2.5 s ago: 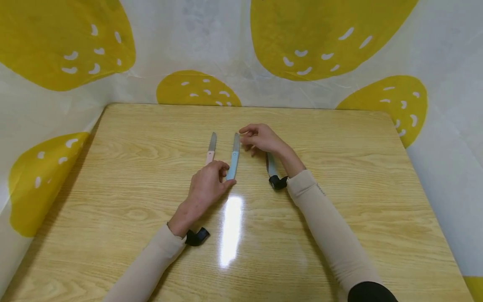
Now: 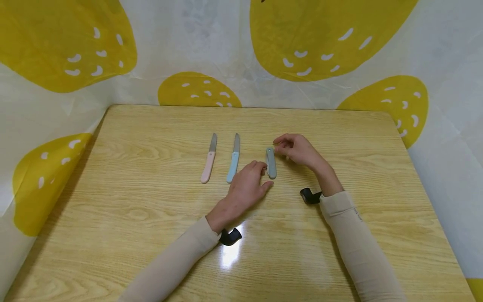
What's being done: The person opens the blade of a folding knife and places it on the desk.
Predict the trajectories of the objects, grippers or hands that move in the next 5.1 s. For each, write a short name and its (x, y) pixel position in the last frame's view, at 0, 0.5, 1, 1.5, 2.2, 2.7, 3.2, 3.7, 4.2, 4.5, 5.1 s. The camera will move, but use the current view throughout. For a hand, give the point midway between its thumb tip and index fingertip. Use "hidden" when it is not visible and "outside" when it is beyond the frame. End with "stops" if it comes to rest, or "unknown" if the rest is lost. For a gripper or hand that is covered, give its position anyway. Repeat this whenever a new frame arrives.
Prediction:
gray-green folding knife: (271, 163) (271, 163) (271, 164) (270, 159) (257, 152) (251, 154) (251, 159) (249, 162) (251, 164) (251, 165) (253, 169)
left hand: (274, 177) (275, 177) (272, 176) (269, 171) (252, 150) (248, 145) (248, 144) (245, 148) (242, 151) (242, 151) (248, 163)
right hand: (280, 147) (278, 151) (281, 151) (282, 143) (275, 151) (264, 159) (256, 154) stops

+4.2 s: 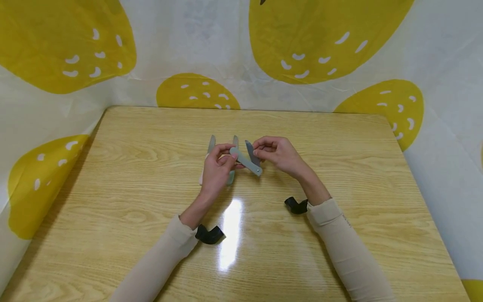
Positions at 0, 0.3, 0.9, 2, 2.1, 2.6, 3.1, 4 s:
gray-green folding knife: (250, 164) (250, 165) (251, 169) (253, 162) (253, 161) (252, 156) (252, 156) (262, 158)
left hand: (241, 151) (241, 151) (246, 163) (242, 174) (242, 174) (241, 174) (244, 176) (260, 177)
right hand: (258, 151) (257, 151) (257, 154) (270, 139) (270, 138) (272, 138) (272, 138) (273, 132)

